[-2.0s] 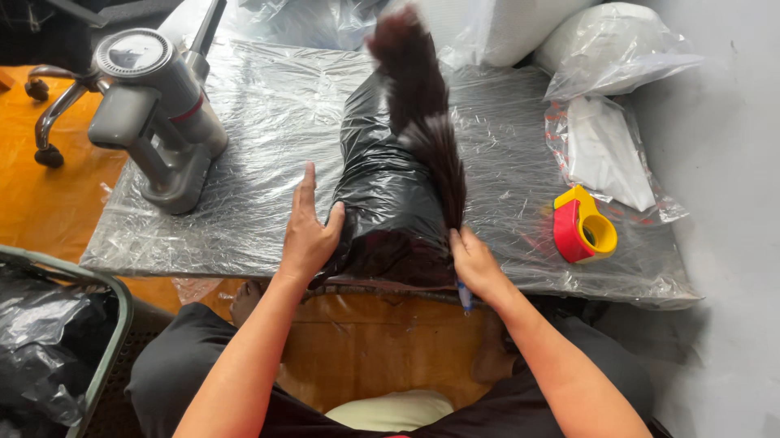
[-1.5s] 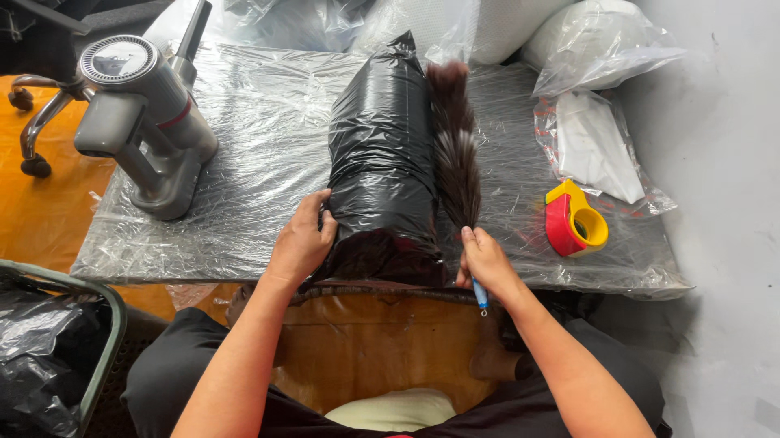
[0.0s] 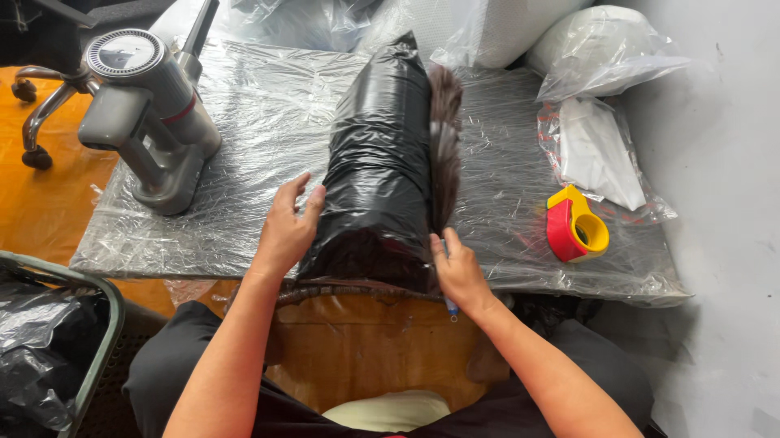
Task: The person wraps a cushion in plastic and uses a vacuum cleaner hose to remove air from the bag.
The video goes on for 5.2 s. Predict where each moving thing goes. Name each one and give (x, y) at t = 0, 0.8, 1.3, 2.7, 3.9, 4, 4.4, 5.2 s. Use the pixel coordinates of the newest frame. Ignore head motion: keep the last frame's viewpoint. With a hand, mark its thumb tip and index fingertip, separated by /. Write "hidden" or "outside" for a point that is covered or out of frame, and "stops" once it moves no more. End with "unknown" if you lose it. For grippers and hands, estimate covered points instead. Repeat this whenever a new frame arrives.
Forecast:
black plastic-wrapped package: (378, 176) (340, 159) (364, 154) (347, 177) (339, 181) (334, 184) (367, 195) (36, 294)
feather duster with blue handle: (445, 170) (416, 190) (441, 135) (428, 196) (504, 170) stops
left hand: (322, 191)/(311, 176) (285, 203)/(265, 170) (313, 176)/(329, 184) (325, 186)/(285, 173) (286, 154)/(298, 170) (285, 157)/(296, 174) (286, 193)/(321, 195) outside
right hand: (434, 237)/(435, 242) (419, 245)/(413, 264) (413, 212)/(419, 224) (432, 243)/(423, 261) (423, 209)/(422, 194) (418, 209)/(416, 194) (435, 211)/(422, 185) (473, 190)/(449, 182)

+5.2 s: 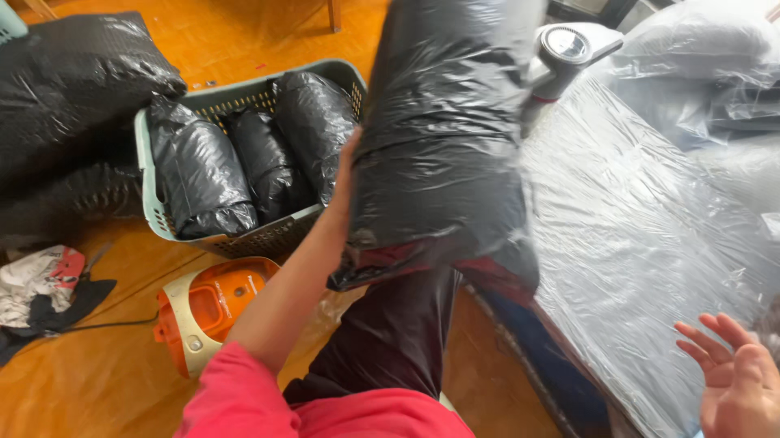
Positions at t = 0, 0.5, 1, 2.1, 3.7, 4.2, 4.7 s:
black plastic-wrapped package: (445, 140) (248, 144) (268, 194) hidden hidden hidden hidden
left hand: (362, 127)/(406, 133) (226, 127)/(195, 132) (293, 170)/(254, 199) (615, 229)/(598, 203) (610, 226)/(605, 205) (612, 220)/(602, 206) (680, 281)/(643, 263)
right hand: (751, 347)/(720, 321) (692, 350)/(671, 339) (609, 350)/(612, 338) (608, 359)/(616, 350) unknown

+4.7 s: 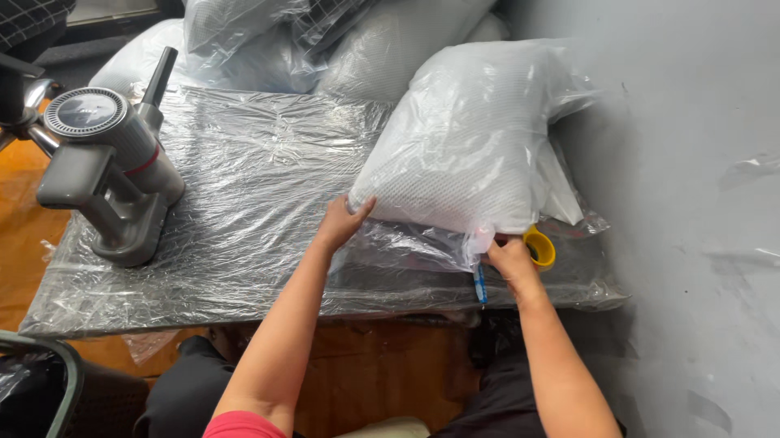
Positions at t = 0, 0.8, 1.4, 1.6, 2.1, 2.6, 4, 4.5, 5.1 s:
feather duster with blue handle: (480, 285) (480, 285) (497, 175) (482, 132) (417, 190) (440, 129) (475, 120) (492, 87) (331, 171)
white cushion in clear plastic bag: (463, 146) (369, 169) (357, 183) (355, 176) (355, 176) (362, 169) (366, 171) (367, 171) (351, 180)
left hand: (375, 197)/(354, 199) (293, 245)/(265, 244) (312, 237)/(278, 243) (309, 230)/(274, 235) (249, 198)/(225, 202) (348, 244)/(300, 195) (387, 233)/(371, 190) (388, 234)/(369, 188) (355, 218)/(343, 197)
right hand: (475, 227)/(484, 226) (444, 272)/(448, 229) (506, 229)/(511, 230) (502, 225)/(505, 213) (483, 254)/(484, 242) (476, 210)/(484, 198) (494, 182)/(501, 183) (487, 180)/(491, 175) (438, 224)/(432, 205)

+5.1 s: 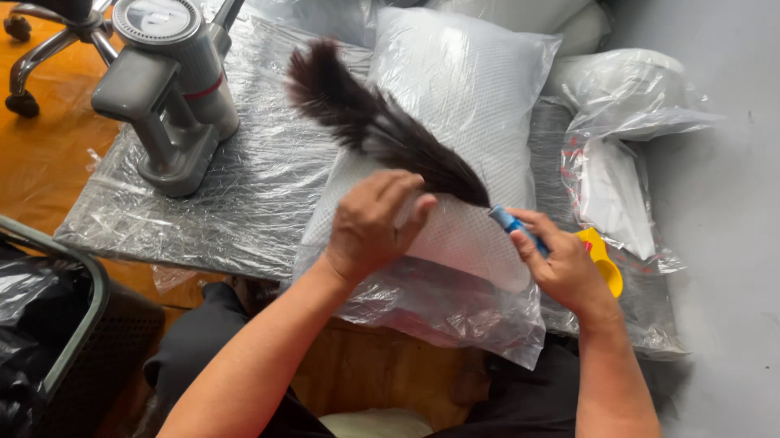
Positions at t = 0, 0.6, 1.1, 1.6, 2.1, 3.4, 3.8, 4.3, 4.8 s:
feather duster with blue handle: (408, 146) (449, 214) (594, 126) (621, 106) (752, 147) (522, 119) (486, 115) (479, 96) (486, 39)
white cushion in clear plastic bag: (439, 164) (439, 164) (439, 164) (456, 146) (493, 165) (423, 182) (420, 179) (402, 179) (398, 172)
left hand: (431, 207)/(422, 180) (267, 115)/(277, 122) (341, 152)/(310, 146) (392, 184)/(339, 179) (395, 223)/(385, 214) (345, 229)/(314, 171) (357, 229)/(330, 158) (431, 281)/(427, 207) (435, 280)/(428, 206)
right hand: (517, 234)/(513, 211) (552, 287)/(549, 301) (572, 241)/(566, 262) (581, 212)/(568, 241) (631, 260)/(592, 278) (567, 204)/(574, 192) (557, 199)/(562, 187) (556, 181)/(565, 160) (558, 90)/(582, 97)

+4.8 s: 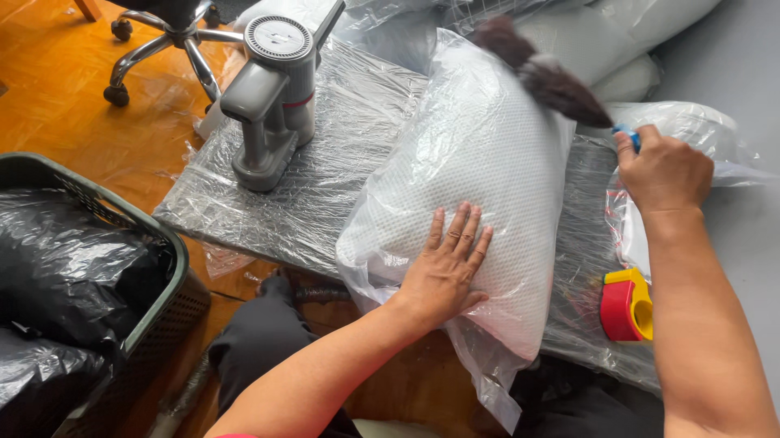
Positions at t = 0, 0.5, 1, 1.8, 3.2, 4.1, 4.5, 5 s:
feather duster with blue handle: (555, 85) (484, 284) (474, 362) (596, 214) (450, 156) (510, 234) (714, 283) (713, 284)
white cushion in clear plastic bag: (469, 195) (470, 204) (470, 204) (481, 202) (469, 209) (484, 203) (494, 201) (491, 208)
left hand: (488, 298)/(492, 228) (430, 178)/(407, 146) (364, 134)/(362, 135) (445, 222)/(396, 182) (420, 185)/(366, 155) (426, 179)/(384, 173) (437, 202)/(383, 181) (447, 215)/(379, 188)
right hand: (619, 137)/(641, 146) (582, 328)/(591, 317) (589, 389)/(597, 382) (590, 282)/(576, 283) (571, 207)/(568, 186) (572, 357)/(562, 351) (717, 375)/(721, 376) (562, 316)/(562, 299)

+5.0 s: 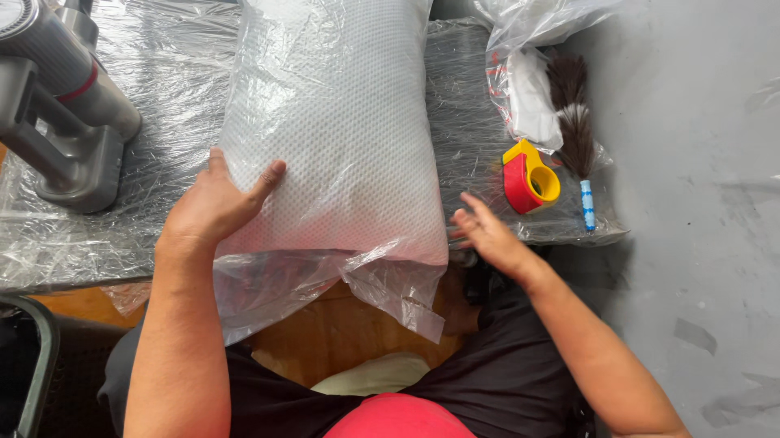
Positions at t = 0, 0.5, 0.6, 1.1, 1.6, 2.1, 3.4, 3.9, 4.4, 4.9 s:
feather duster with blue handle: (574, 131) (574, 131) (574, 131) (573, 131) (588, 125) (420, 137) (347, 271) (419, 133) (336, 277) (481, 90)
white cushion in clear plastic bag: (331, 134) (328, 99) (326, 99) (323, 129) (316, 143) (309, 158) (318, 147) (313, 147) (322, 137) (339, 127)
left hand: (284, 160)/(213, 157) (244, 108)/(190, 100) (254, 124)/(189, 104) (364, 266)/(366, 290) (307, 255)/(318, 262) (340, 261)/(357, 257) (352, 279)/(363, 274) (354, 275)/(367, 276) (362, 284)/(375, 286) (272, 167)/(206, 144)
right hand: (457, 213)/(459, 196) (421, 168)/(419, 164) (421, 170)/(418, 171) (575, 198)/(598, 203) (607, 183)/(615, 182) (507, 204)/(512, 194) (447, 250)/(462, 246) (456, 223)/(467, 233) (434, 267)/(453, 261) (444, 174)/(442, 182)

